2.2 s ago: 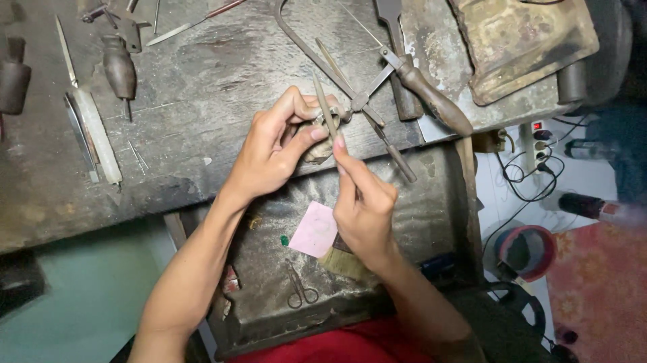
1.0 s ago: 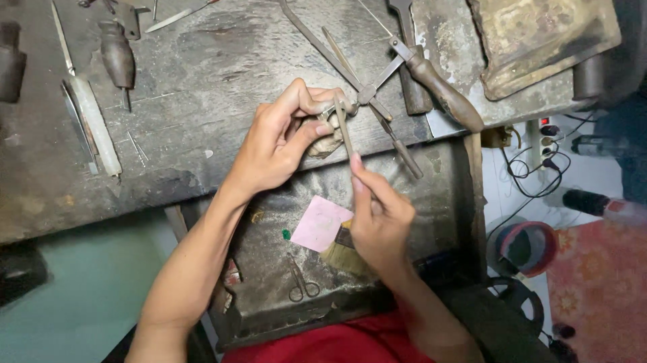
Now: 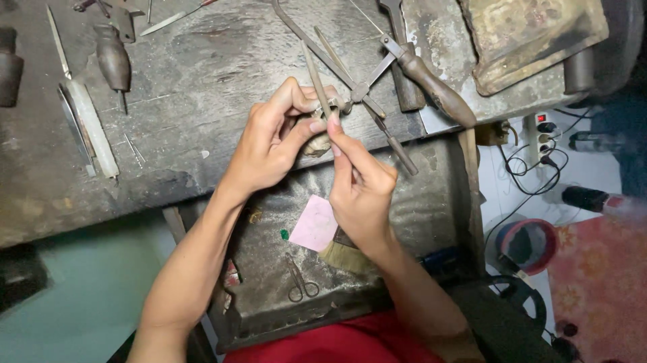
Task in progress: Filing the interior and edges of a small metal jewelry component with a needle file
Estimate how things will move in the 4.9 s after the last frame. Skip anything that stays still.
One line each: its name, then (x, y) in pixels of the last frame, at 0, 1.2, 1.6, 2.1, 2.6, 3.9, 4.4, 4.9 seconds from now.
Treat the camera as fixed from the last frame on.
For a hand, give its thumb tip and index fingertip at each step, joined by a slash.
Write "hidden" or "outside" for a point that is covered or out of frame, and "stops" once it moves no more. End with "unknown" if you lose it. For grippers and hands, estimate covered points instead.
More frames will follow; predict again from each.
needle file with red handle: (318, 87) (335, 133) (341, 141) (327, 115) (366, 105) (371, 124) (350, 135) (370, 142)
small silver ring: (325, 110) (327, 108) (327, 109) (324, 111) (326, 119) (364, 149) (350, 165) (365, 160)
left hand: (323, 122)/(311, 120) (328, 121)/(314, 117) (326, 122)/(312, 118) (328, 122)/(313, 117) (337, 134)/(323, 126) (299, 169)/(304, 164) unknown
right hand: (338, 145)/(327, 126) (353, 167)/(339, 152) (359, 175)/(343, 163) (352, 158)/(335, 146) (389, 138)/(385, 128) (357, 159)/(360, 159) (341, 179)/(346, 178) (356, 171)/(368, 174)

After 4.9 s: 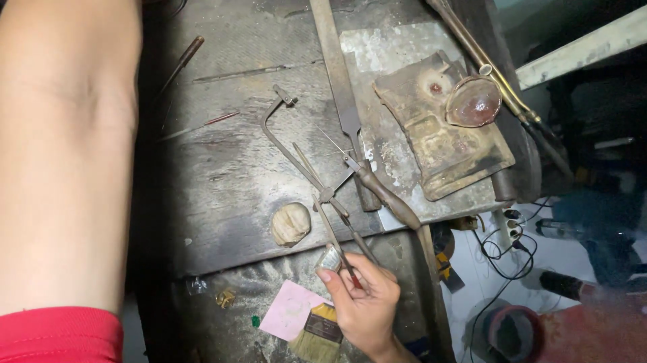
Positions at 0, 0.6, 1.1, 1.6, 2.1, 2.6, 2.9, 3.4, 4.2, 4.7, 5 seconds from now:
needle file with red handle: (335, 243) (332, 231) (336, 232) (337, 233) (336, 237) (334, 246) (346, 255) (323, 237) (307, 237) (309, 246) (301, 205)
small silver ring: (330, 259) (330, 255) (333, 253) (335, 254) (328, 264) (301, 275) (306, 221) (302, 217) (295, 213) stops
right hand: (321, 269)/(332, 272) (323, 267)/(329, 260) (325, 265)/(331, 261) (325, 267)/(330, 262) (322, 277)/(324, 272) (332, 288)/(324, 269) (348, 291)/(343, 269) (331, 274)/(333, 247) (316, 263)/(309, 244) (314, 272)/(307, 255) (312, 248)/(304, 233)

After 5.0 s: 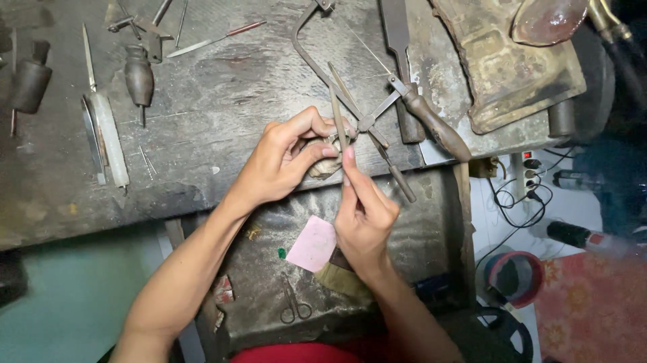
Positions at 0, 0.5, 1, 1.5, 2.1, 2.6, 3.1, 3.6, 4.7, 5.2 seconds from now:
needle file with red handle: (341, 130) (344, 151) (343, 169) (345, 175) (342, 139) (340, 124) (339, 122) (339, 124) (346, 176) (344, 171)
right hand: (350, 178)/(343, 161) (348, 187)/(343, 167) (349, 199)/(345, 179) (351, 203)/(347, 182) (349, 182)/(344, 162) (349, 173)/(345, 153) (349, 174)/(344, 152) (349, 173)/(343, 154) (349, 205)/(346, 185) (347, 200)/(345, 183)

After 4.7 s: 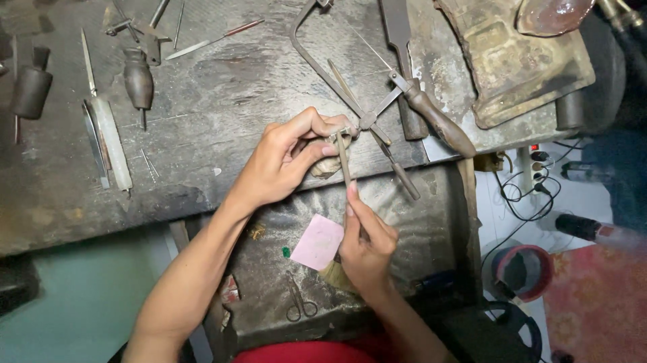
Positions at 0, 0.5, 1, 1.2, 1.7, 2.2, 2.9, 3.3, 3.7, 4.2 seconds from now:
needle file with red handle: (347, 174) (345, 169) (345, 152) (341, 129) (343, 151) (347, 168) (342, 129) (341, 135) (344, 151) (339, 138)
right hand: (351, 203)/(347, 184) (349, 198)/(347, 181) (349, 186)/(345, 168) (350, 174)/(346, 154) (350, 188)/(345, 169) (351, 197)/(347, 179) (351, 170)/(345, 153) (352, 173)/(345, 155) (351, 184)/(346, 167) (351, 173)/(344, 157)

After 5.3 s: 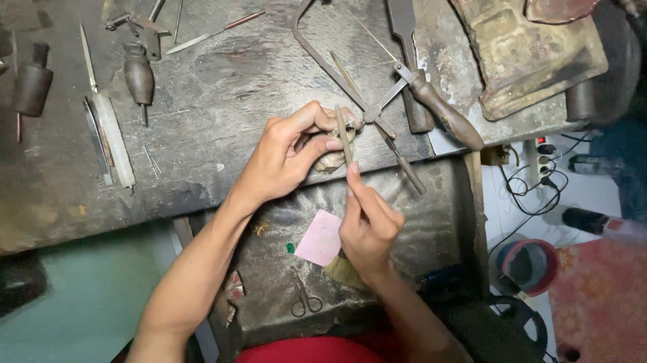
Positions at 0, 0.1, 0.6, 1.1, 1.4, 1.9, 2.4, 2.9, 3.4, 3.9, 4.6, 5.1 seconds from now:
needle file with red handle: (347, 150) (351, 167) (352, 157) (344, 133) (352, 166) (368, 142) (348, 141) (342, 128) (355, 156) (352, 161) (347, 134) (351, 158)
right hand: (353, 183)/(347, 167) (356, 191)/(350, 176) (359, 185)/(352, 171) (355, 171)/(346, 157) (356, 192)/(350, 177) (367, 176)/(360, 163) (357, 169)/(353, 149) (352, 164)/(348, 143) (359, 180)/(358, 160) (356, 180)/(354, 161) (354, 167)/(350, 148) (356, 179)/(353, 159)

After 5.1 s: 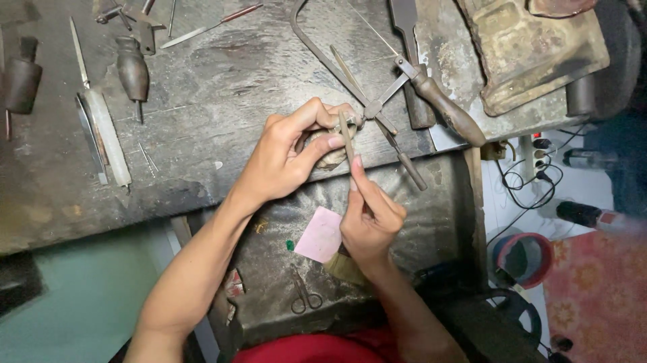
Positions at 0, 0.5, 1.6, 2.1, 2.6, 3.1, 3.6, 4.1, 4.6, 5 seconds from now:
needle file with red handle: (351, 154) (347, 134) (350, 153) (348, 139) (343, 116) (346, 135) (350, 156) (347, 135) (342, 121) (347, 123)
right hand: (356, 176)/(353, 155) (357, 164)/(354, 144) (355, 176)/(352, 157) (355, 165)/(353, 147) (354, 153)/(351, 134) (354, 162)/(351, 144) (356, 175)/(353, 158) (355, 163)/(353, 145) (353, 157)/(350, 137) (356, 157)/(353, 138)

